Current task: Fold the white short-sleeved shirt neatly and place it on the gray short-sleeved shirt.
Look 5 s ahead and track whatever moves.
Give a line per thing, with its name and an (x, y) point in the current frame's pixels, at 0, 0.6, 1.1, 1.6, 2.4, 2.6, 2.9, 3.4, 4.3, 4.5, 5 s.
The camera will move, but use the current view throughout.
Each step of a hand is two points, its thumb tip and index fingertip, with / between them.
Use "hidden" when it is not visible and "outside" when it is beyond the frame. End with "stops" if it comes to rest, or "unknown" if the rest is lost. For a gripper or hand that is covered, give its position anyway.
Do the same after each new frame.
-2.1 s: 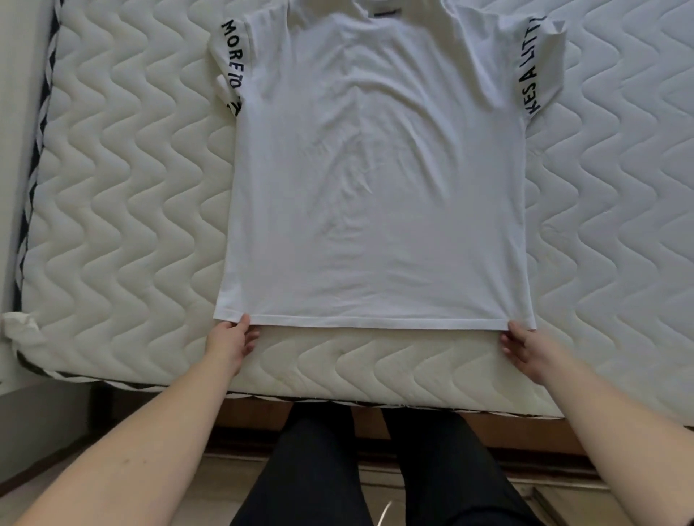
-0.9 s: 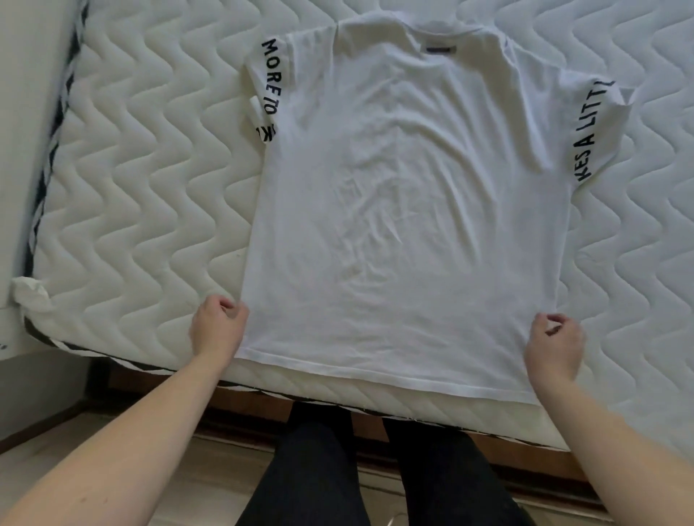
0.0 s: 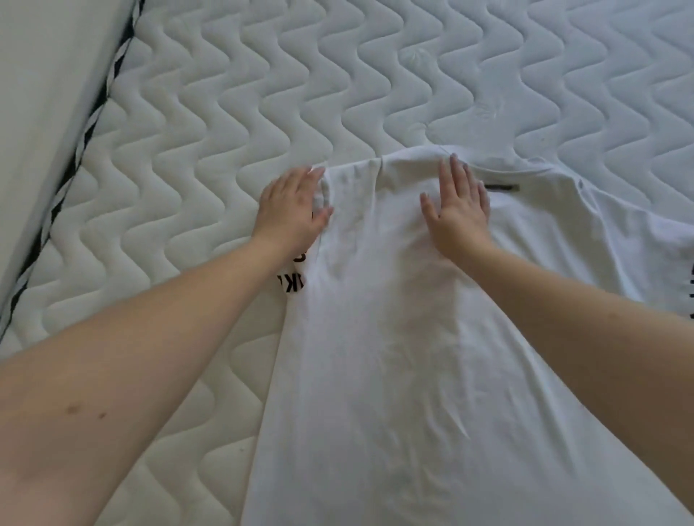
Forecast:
white short-sleeved T-shirt with black lettering: (461, 363) (450, 351) (464, 360) (452, 348) (433, 348) (442, 344) (439, 341) (448, 341) (432, 337) stops
left hand: (327, 203)/(316, 167) (328, 195)/(307, 192) (446, 152)/(422, 163) (432, 150)/(434, 133) (588, 205)/(580, 181) (598, 195)/(593, 183) (593, 186)/(602, 179) (639, 210)/(647, 195) outside/(689, 231) outside/(689, 229) outside
right hand: (427, 193)/(446, 158) (421, 188)/(450, 151) (533, 182)/(546, 172) (546, 177)/(572, 156) outside outside outside outside outside outside outside

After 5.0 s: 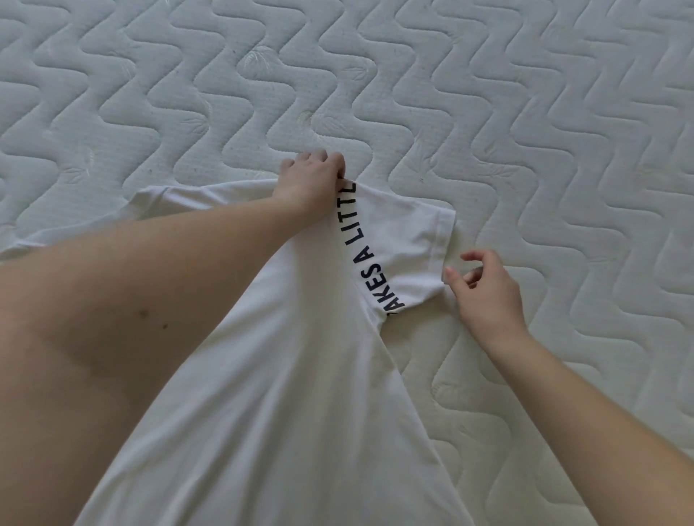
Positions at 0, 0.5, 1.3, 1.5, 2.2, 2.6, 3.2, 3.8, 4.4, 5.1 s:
white short-sleeved T-shirt with black lettering: (195, 418) (199, 419) (197, 432) (193, 431) (199, 429) (192, 429) (197, 429) (206, 421) (209, 422) (204, 434)
left hand: (341, 173)/(336, 169) (381, 310)/(367, 262) (374, 337)/(375, 293) (364, 341)/(370, 301) (394, 328)/(382, 299) (366, 315)/(365, 306) (371, 316)/(370, 295) (419, 480)/(441, 453) outside outside/(489, 498)
right hand: (446, 268)/(457, 260) (425, 280)/(445, 274) (442, 302)/(450, 306) (396, 365)/(406, 352) (426, 482)/(456, 506) outside outside outside outside outside

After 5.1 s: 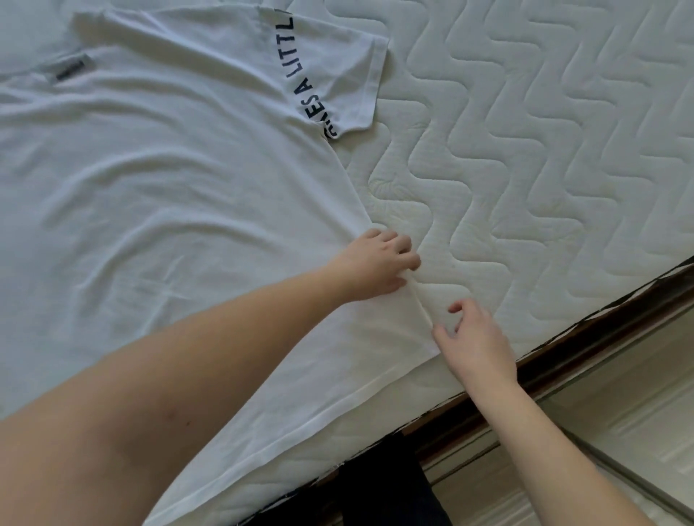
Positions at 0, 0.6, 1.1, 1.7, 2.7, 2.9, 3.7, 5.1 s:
white short-sleeved T-shirt with black lettering: (184, 239) (187, 254) (187, 254) (165, 250) (137, 252) (148, 253) (154, 258) (160, 266)
left hand: (405, 276)/(414, 260) (111, 239)/(104, 199) outside outside outside outside outside outside
right hand: (437, 319)/(448, 312) (224, 245)/(226, 210) (8, 294)/outside outside outside outside outside outside

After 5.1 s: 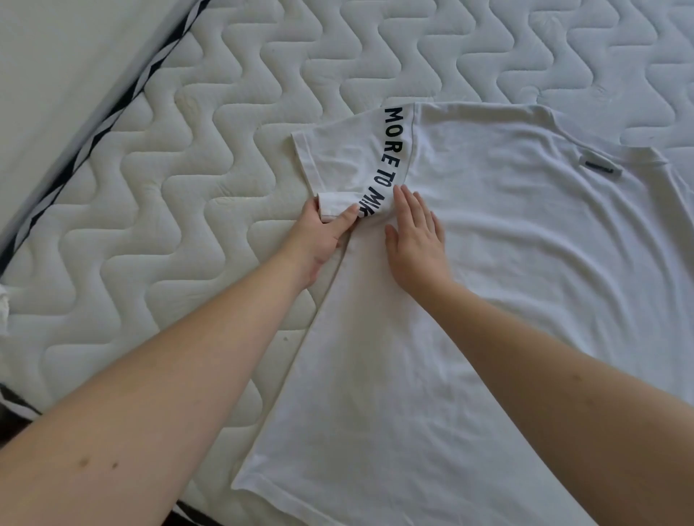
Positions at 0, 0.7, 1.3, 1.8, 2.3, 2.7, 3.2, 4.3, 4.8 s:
white short-sleeved T-shirt with black lettering: (510, 336) (508, 334) (512, 324) (512, 324) (513, 327) (515, 325) (551, 344) (547, 363) (551, 367)
left hand: (354, 204)/(341, 199) (341, 197)/(334, 189) (372, 203)/(365, 158) (366, 212)/(364, 164) (290, 152)/(290, 157) (359, 191)/(339, 175) (476, 219)/(484, 208) (518, 291)/(518, 283) (361, 412)/(351, 375)
right hand: (395, 225)/(400, 187) (386, 237)/(373, 203) (377, 156)/(384, 126) (384, 129)/(388, 102) (355, 144)/(325, 99) (398, 116)/(387, 111) (537, 166)/(537, 163) (580, 256)/(590, 233) (433, 321)/(434, 331)

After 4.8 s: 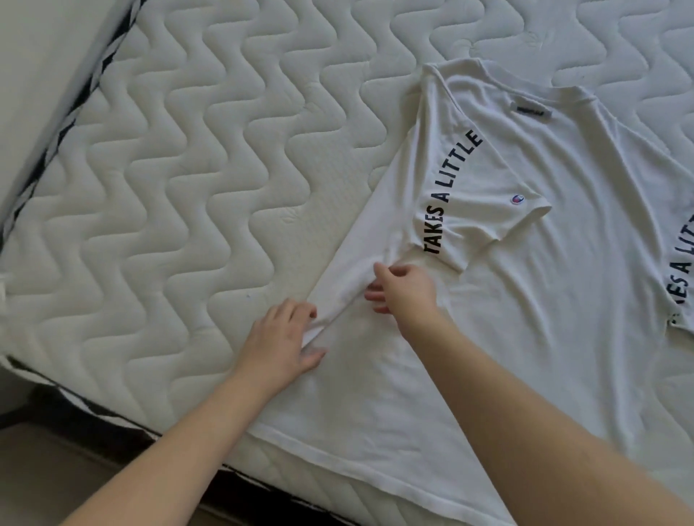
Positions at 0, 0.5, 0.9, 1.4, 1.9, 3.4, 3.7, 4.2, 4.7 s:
white short-sleeved T-shirt with black lettering: (488, 298) (491, 297) (501, 302) (507, 296) (507, 291) (515, 280) (506, 274) (506, 260) (502, 265)
left hand: (320, 353)/(310, 323) (282, 387)/(291, 360) (347, 397)/(341, 382) (302, 392)/(293, 390) (311, 433)/(293, 433) (405, 102)/(412, 88) (431, 81)/(435, 71) (437, 75)/(420, 67) (437, 76)/(421, 57)
right hand: (378, 267)/(379, 276) (386, 267)/(389, 281) (368, 318)/(367, 326) (352, 389)/(354, 388) (365, 453)/(371, 460) (509, 202)/(548, 175) (402, 200)/(411, 168) (370, 198)/(383, 165) (361, 210)/(371, 178)

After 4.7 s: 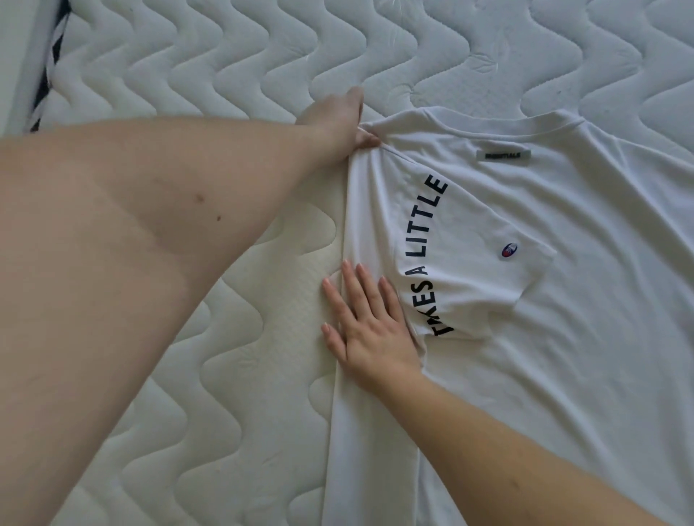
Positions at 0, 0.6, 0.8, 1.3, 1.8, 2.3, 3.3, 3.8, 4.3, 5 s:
white short-sleeved T-shirt with black lettering: (515, 369) (514, 367) (511, 370) (512, 368) (516, 371) (517, 381) (534, 418) (534, 431) (533, 423) (525, 384)
left hand: (378, 138)/(353, 120) (366, 121)/(363, 128) (367, 121)/(362, 125) (363, 118)/(361, 118) (346, 157)/(336, 157) (357, 318)/(340, 327) outside outside outside (362, 283)/(345, 287)
right hand: (327, 325)/(331, 280) (493, 229)/(507, 234) (509, 224)/(522, 231) (540, 236)/(540, 234) (506, 302)/(510, 310) (499, 325)/(504, 343) outside outside outside (415, 301)/(417, 267)

